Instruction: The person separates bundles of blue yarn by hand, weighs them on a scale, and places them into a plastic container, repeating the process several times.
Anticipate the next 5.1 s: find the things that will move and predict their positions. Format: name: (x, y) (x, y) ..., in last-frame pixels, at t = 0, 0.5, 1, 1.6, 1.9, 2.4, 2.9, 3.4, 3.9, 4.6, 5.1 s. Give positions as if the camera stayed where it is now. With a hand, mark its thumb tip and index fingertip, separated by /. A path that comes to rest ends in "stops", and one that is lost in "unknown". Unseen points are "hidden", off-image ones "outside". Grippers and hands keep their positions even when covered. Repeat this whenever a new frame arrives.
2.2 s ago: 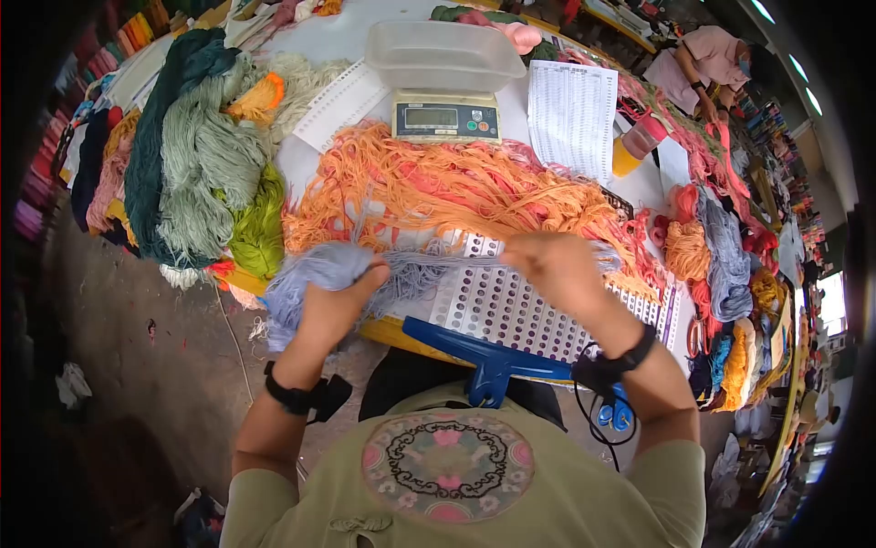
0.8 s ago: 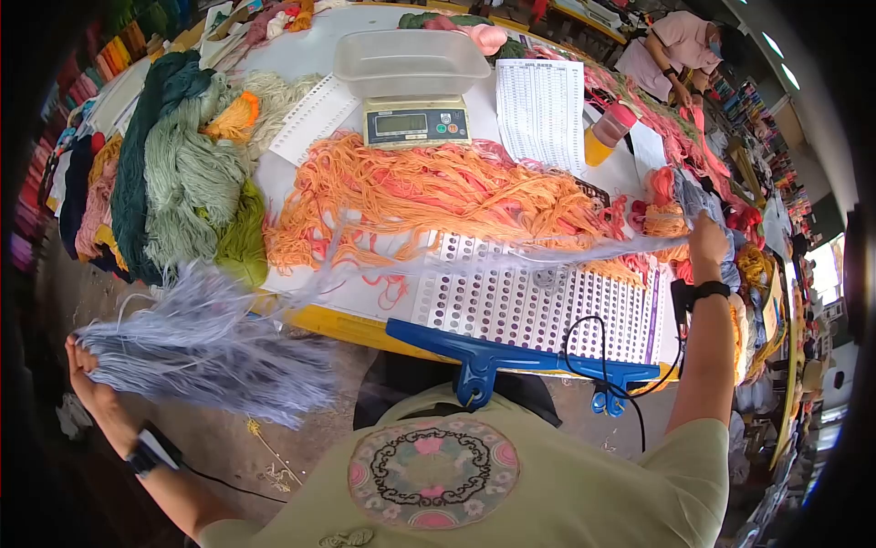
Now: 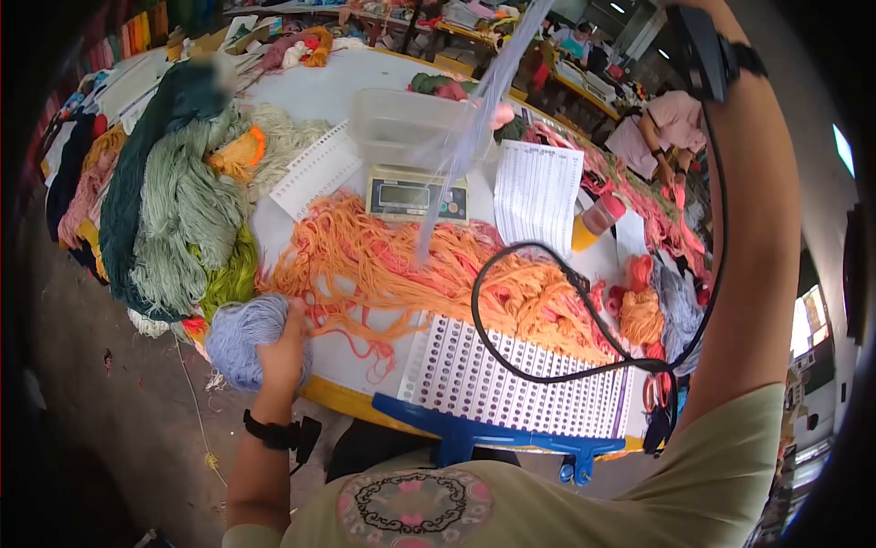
large light blue yarn skein: (209, 361) (242, 339) (244, 341) (240, 346) (239, 362) (329, 376) (343, 373) stops
small light blue yarn bundle: (483, 229) (412, 135) (418, 138) (416, 141) (403, 189) (393, 331) (403, 339) stops

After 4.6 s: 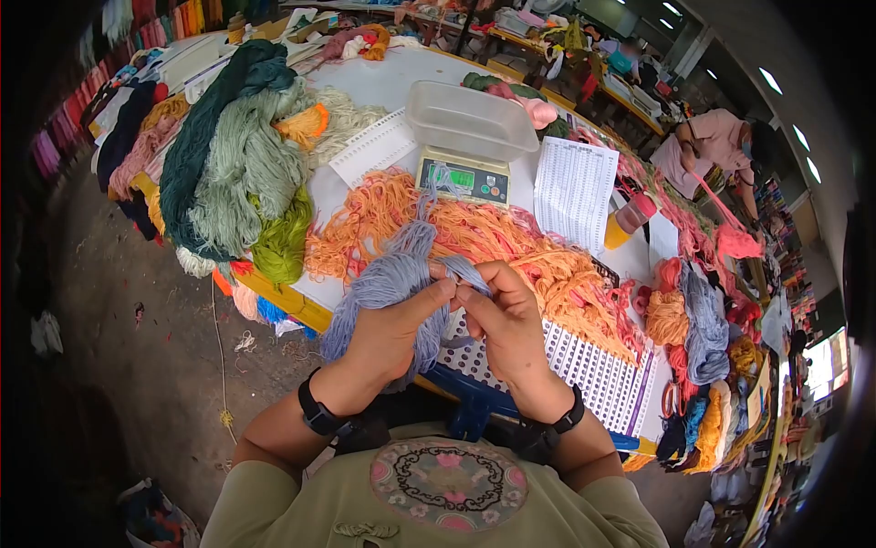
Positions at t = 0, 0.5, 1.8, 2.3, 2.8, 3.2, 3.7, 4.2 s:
large light blue yarn skein: (383, 289) (383, 290) (375, 295) (383, 289) (388, 293) (385, 293) (380, 297) (237, 320)
small light blue yarn bundle: (441, 258) (438, 258) (421, 249) (436, 233) (436, 237) (436, 237) (431, 241) (495, 285)
left hand: (447, 286)/(441, 273) (442, 290)/(440, 275) (386, 264)/(423, 250) (404, 273)/(439, 263) (424, 278)/(446, 266) (427, 283)/(444, 275) (427, 286)/(442, 278) (100, 233)/(103, 258)
right hand: (463, 290)/(466, 287) (466, 286)/(461, 284) (441, 334)/(440, 324) (429, 305)/(431, 294) (435, 302)/(430, 286) (459, 285)/(451, 286) (457, 285)/(441, 277) (624, 269)/(622, 280)

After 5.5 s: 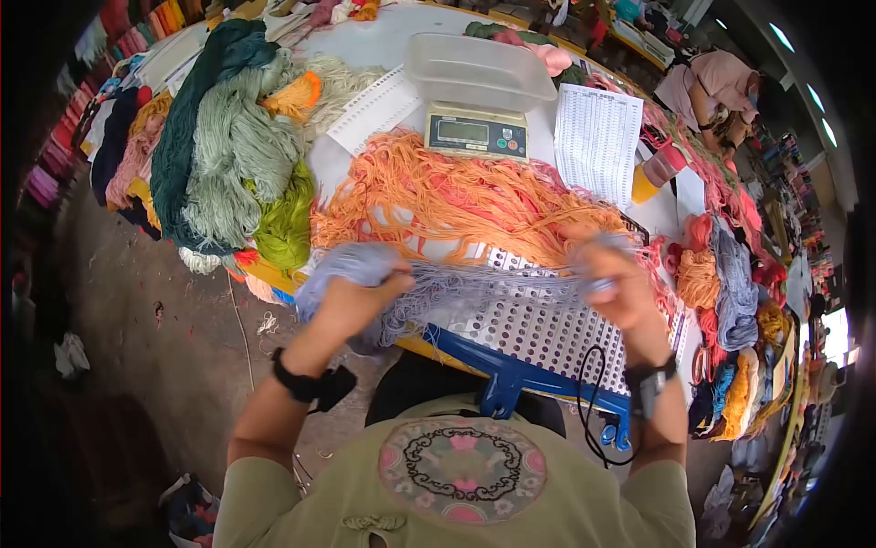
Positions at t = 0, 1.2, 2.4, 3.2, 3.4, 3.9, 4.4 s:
large light blue yarn skein: (350, 274) (201, 338) (310, 252) (306, 258) (305, 259) (344, 267) (383, 271)
small light blue yarn bundle: (527, 285) (670, 284) (486, 72) (477, 82) (473, 79) (431, 173) (452, 212)
left hand: (408, 279)/(403, 269) (91, 310)/(95, 301) (377, 216)/(375, 215) (378, 217)/(376, 220) (377, 217)/(375, 222) (413, 238)/(427, 237) (465, 248)/(476, 233)
right hand: (602, 252)/(581, 229) (742, 270)/(743, 266) (485, 36)/(490, 34) (498, 125)/(485, 98) (484, 126)/(480, 108) (479, 219)/(459, 206) (489, 260)/(476, 257)

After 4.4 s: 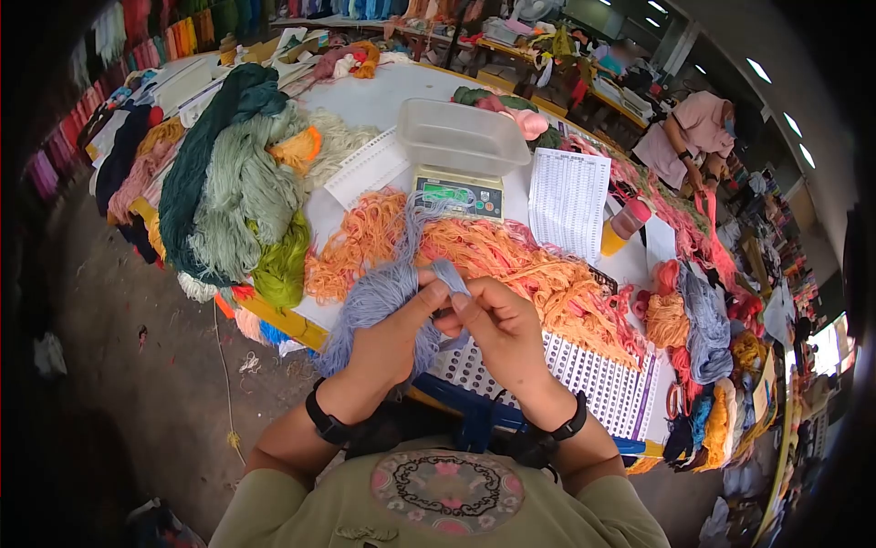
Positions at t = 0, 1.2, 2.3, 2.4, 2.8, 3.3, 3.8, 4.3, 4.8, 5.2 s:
large light blue yarn skein: (374, 306) (378, 306) (383, 294) (390, 301) (384, 291) (379, 293) (391, 297) (274, 330) (172, 300) (273, 305)
small light blue yarn bundle: (431, 260) (438, 267) (419, 215) (427, 221) (432, 227) (427, 232) (430, 237) (516, 294) (597, 307) (551, 80)
left hand: (440, 289)/(450, 278) (438, 286)/(443, 282) (351, 243)/(413, 244) (373, 248)/(438, 249) (427, 277)/(442, 265) (426, 287)/(432, 263) (412, 278)/(431, 264) (101, 235)/(106, 237) (148, 243)/(162, 228) (328, 260)/(337, 270)
right hand: (460, 300)/(450, 298) (465, 291)/(458, 290) (450, 295)/(450, 275) (430, 300)/(433, 284) (442, 288)/(448, 288) (450, 286)/(449, 298) (460, 291)/(445, 308) (634, 284)/(632, 295) (688, 216)/(677, 221) outside

